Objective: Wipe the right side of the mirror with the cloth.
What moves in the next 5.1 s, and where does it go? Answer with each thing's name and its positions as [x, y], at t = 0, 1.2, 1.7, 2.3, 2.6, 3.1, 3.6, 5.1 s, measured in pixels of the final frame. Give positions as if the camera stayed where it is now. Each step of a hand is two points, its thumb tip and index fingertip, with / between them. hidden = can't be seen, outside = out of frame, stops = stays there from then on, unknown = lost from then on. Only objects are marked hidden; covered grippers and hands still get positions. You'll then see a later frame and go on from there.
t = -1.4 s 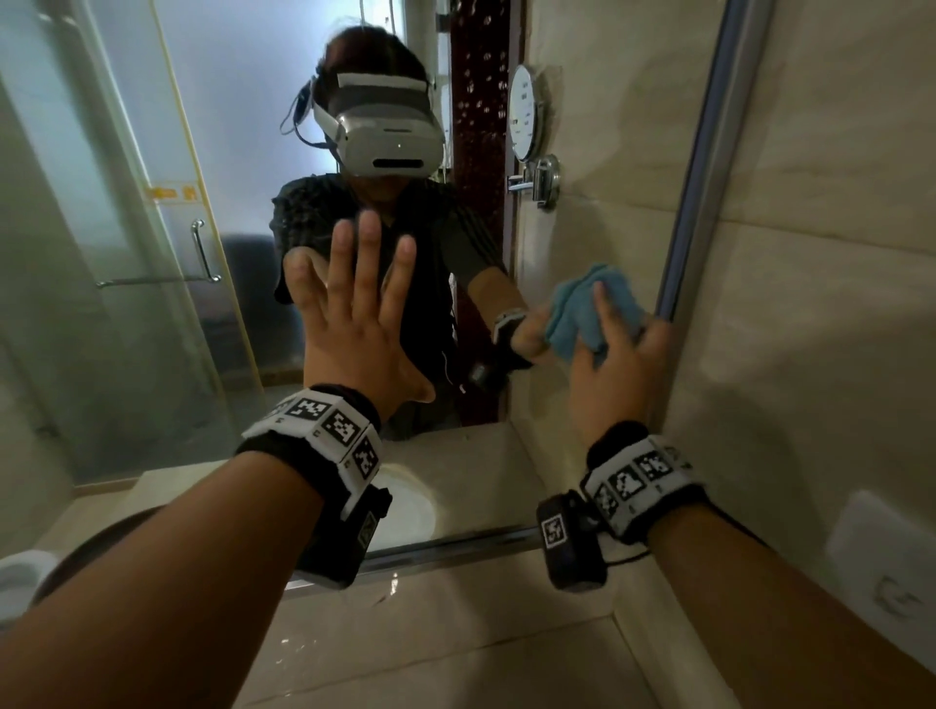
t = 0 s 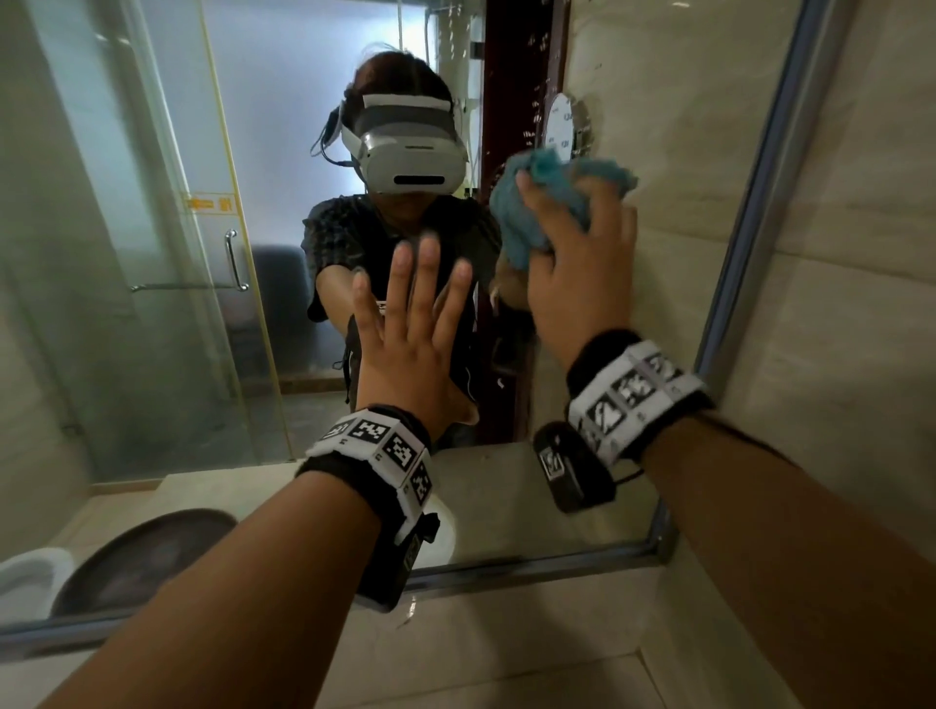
teal cleaning cloth: [553, 199] [511, 218] [558, 116] [519, 205] [548, 101] [452, 46] outside outside
left hand: [488, 410]/[450, 260] [483, 294]/[447, 102] [492, 311]/[444, 108] [492, 304]/[444, 106] [489, 309]/[441, 108] [442, 176]/outside [444, 184]/outside [447, 190]/outside
right hand: [528, 240]/[518, 173] [515, 251]/[484, 197] [560, 139]/[539, 62] [480, 254]/[479, 193] [522, 156]/[512, 77] [465, 135]/[425, 48] [426, 1]/outside [549, 16]/outside

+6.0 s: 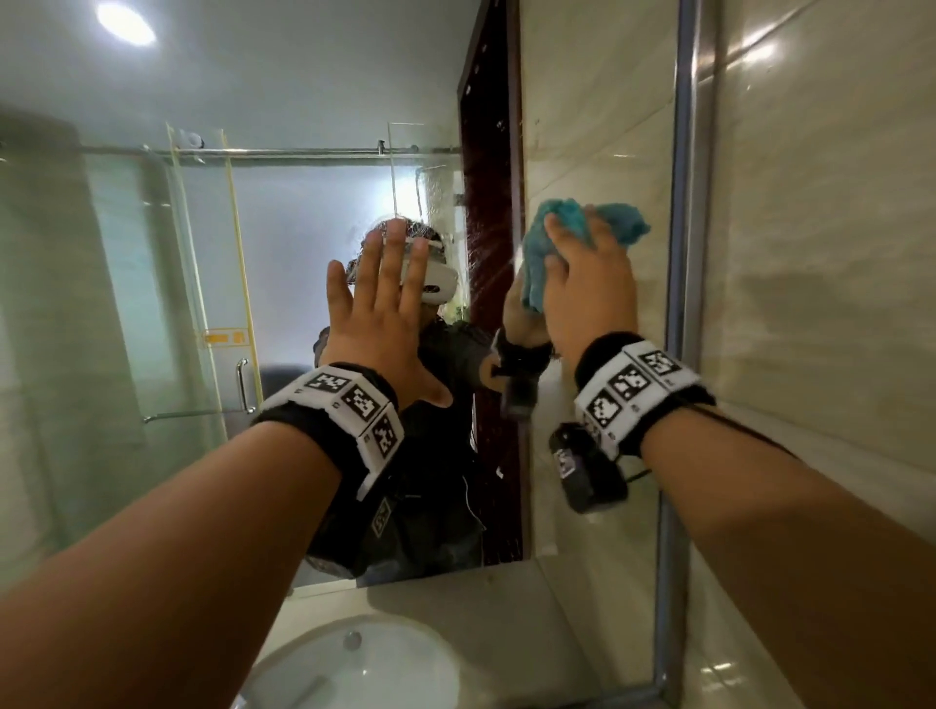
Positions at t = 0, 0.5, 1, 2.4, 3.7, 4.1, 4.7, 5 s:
teal cleaning cloth: [576, 241] [625, 275] [635, 291] [555, 371] [523, 320] [500, 493] [526, 536] [494, 596]
left hand: [462, 394]/[410, 233] [463, 395]/[409, 232] [463, 398]/[411, 233] [466, 464]/[432, 321] [468, 463]/[432, 321] [472, 486]/[461, 379] [495, 508]/[485, 496] [490, 514]/[466, 517]
right hand: [553, 250]/[553, 207] [611, 280]/[610, 238] [625, 298]/[625, 254] [548, 395]/[534, 336] [510, 368]/[485, 302] [518, 481]/[493, 444] [539, 446]/[540, 467] [497, 517]/[490, 504]

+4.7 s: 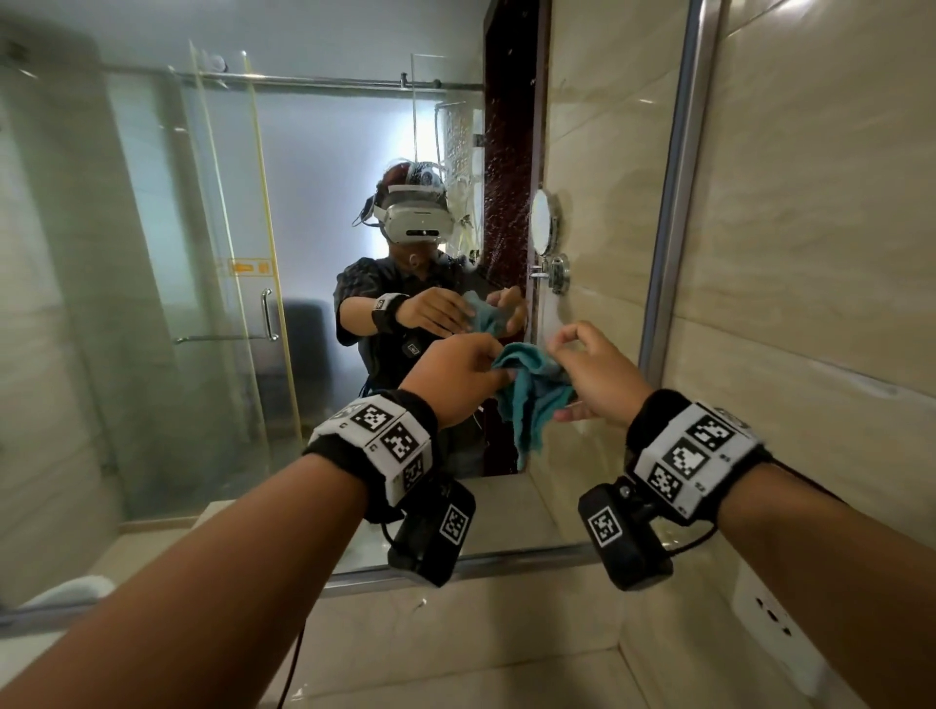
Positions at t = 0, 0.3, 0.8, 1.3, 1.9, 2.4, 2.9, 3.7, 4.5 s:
teal cleaning cloth: [531, 392] [508, 424] [527, 484] [506, 488] [500, 472] [508, 477] [506, 464] [497, 414] [523, 238]
left hand: [512, 372]/[504, 368] [508, 375]/[492, 377] [500, 391]/[491, 408] [466, 364]/[465, 390] [465, 425]/[476, 405] [477, 422]/[468, 386] [484, 430]/[479, 432] [502, 409]/[496, 370] [484, 248]/[481, 187]
right hand: [545, 332]/[545, 348] [514, 371]/[508, 368] [551, 381]/[520, 362] [539, 390]/[513, 382] [523, 450]/[505, 407] [516, 386]/[503, 389] [536, 406]/[519, 415] [522, 363]/[496, 362] [546, 238]/[529, 208]

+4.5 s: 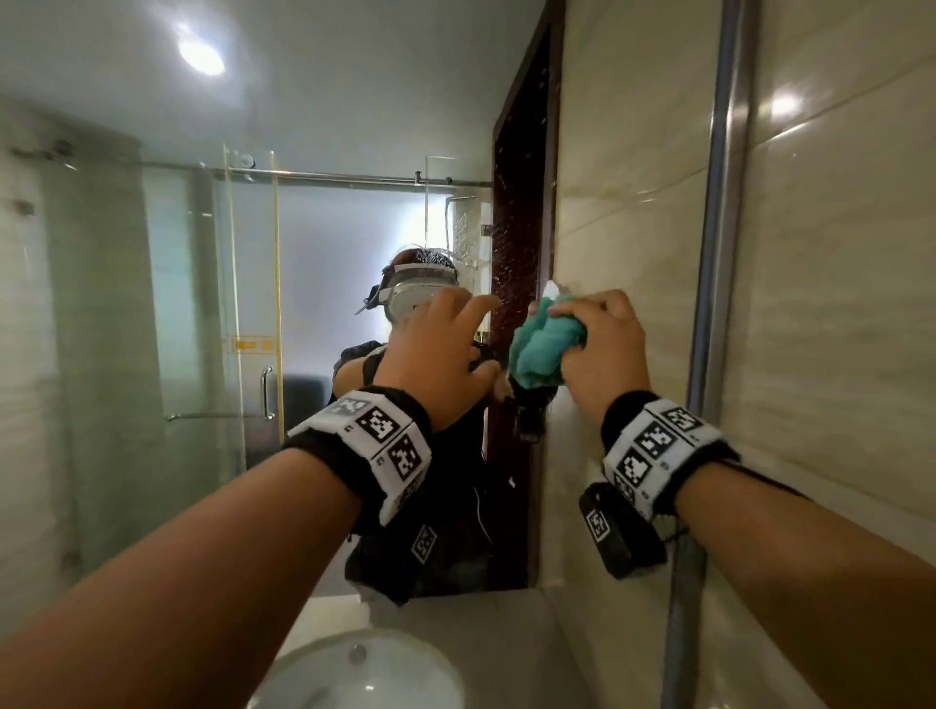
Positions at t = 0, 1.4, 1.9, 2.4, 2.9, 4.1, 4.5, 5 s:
teal cleaning cloth: [546, 345] [488, 325] [520, 370] [536, 397] [552, 411] [515, 297] [543, 222] [511, 220]
left hand: [501, 358]/[498, 291] [490, 383]/[443, 261] [499, 397]/[452, 258] [507, 425]/[488, 279] [507, 427]/[489, 281] [498, 350]/[461, 212] [494, 359]/[460, 215] [495, 361]/[459, 215]
right hand: [573, 347]/[552, 313] [468, 380]/[453, 327] [506, 409]/[491, 371] [551, 440]/[516, 397] [560, 454]/[528, 414] [500, 344]/[482, 282] [523, 267]/[508, 200] [501, 272]/[474, 200]

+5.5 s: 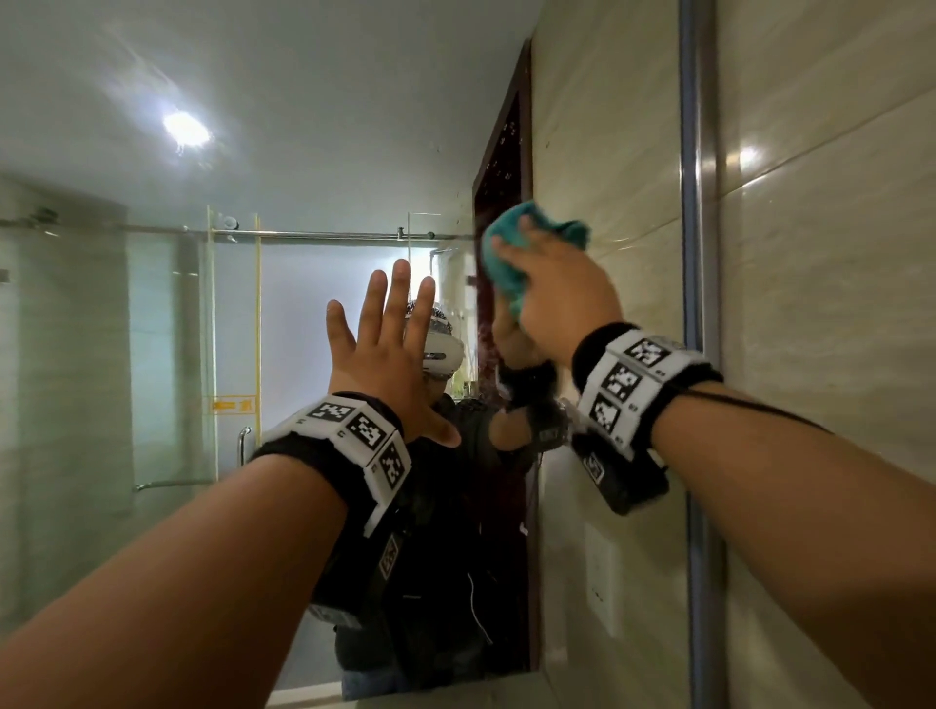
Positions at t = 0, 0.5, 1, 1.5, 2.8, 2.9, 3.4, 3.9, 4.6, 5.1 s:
teal cleaning cloth: [526, 249] [616, 249] [642, 279] [637, 370] [537, 281] [546, 263] [510, 213] [478, 199] [481, 194] [472, 130]
left hand: [470, 432]/[419, 274] [471, 434]/[420, 274] [472, 435]/[420, 275] [467, 481]/[427, 325] [473, 390]/[446, 243] [468, 362]/[448, 209] [468, 361]/[434, 202] stops
right hand: [521, 296]/[494, 227] [598, 276]/[583, 216] [615, 304]/[614, 250] [617, 402]/[605, 342] [531, 326]/[505, 260] [523, 300]/[510, 242] [501, 262]/[487, 182] [472, 217]/[440, 163] [477, 228]/[451, 164] [578, 26]/outside

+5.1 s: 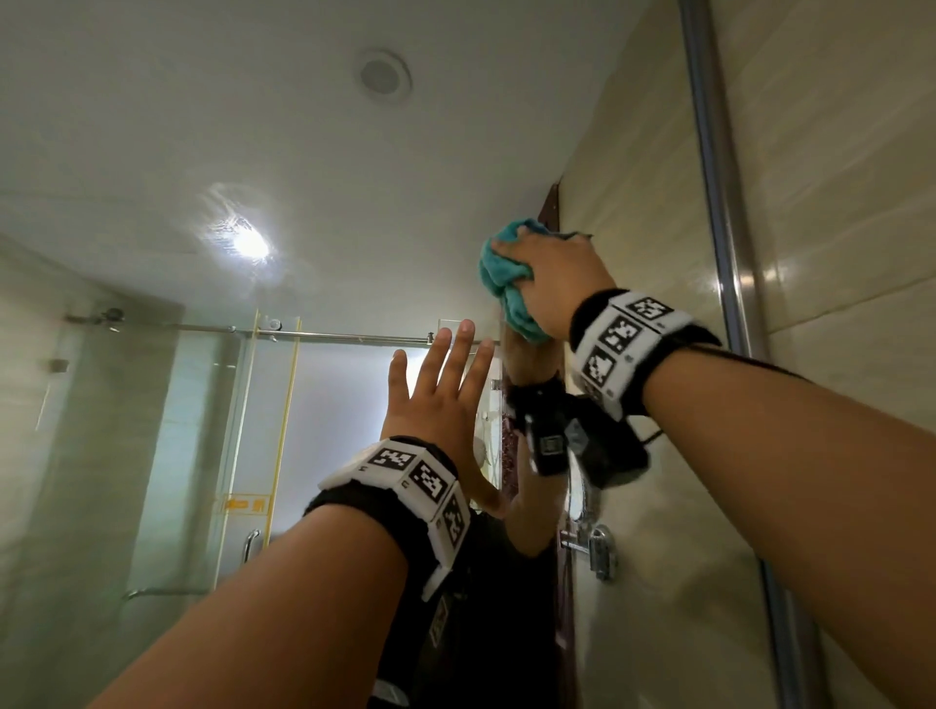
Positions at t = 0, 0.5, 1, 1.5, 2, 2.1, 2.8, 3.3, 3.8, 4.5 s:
teal cleaning cloth: [519, 270] [498, 283] [450, 286] [499, 251] [549, 300] [526, 325] [598, 286] [617, 316] [680, 296] [666, 288]
left hand: [515, 501]/[481, 336] [511, 502]/[482, 337] [457, 423]/[398, 276] [458, 426]/[398, 277] [521, 433]/[486, 276] [523, 421]/[490, 268] [523, 436]/[489, 278] stops
right hand: [621, 192]/[663, 166] [490, 313]/[464, 266] [438, 307]/[414, 268] [485, 273]/[465, 233] [535, 356]/[514, 285] [506, 396]/[472, 324] [571, 332]/[572, 263] [614, 325]/[598, 279] [675, 293]/[677, 255] [639, 299]/[640, 245]

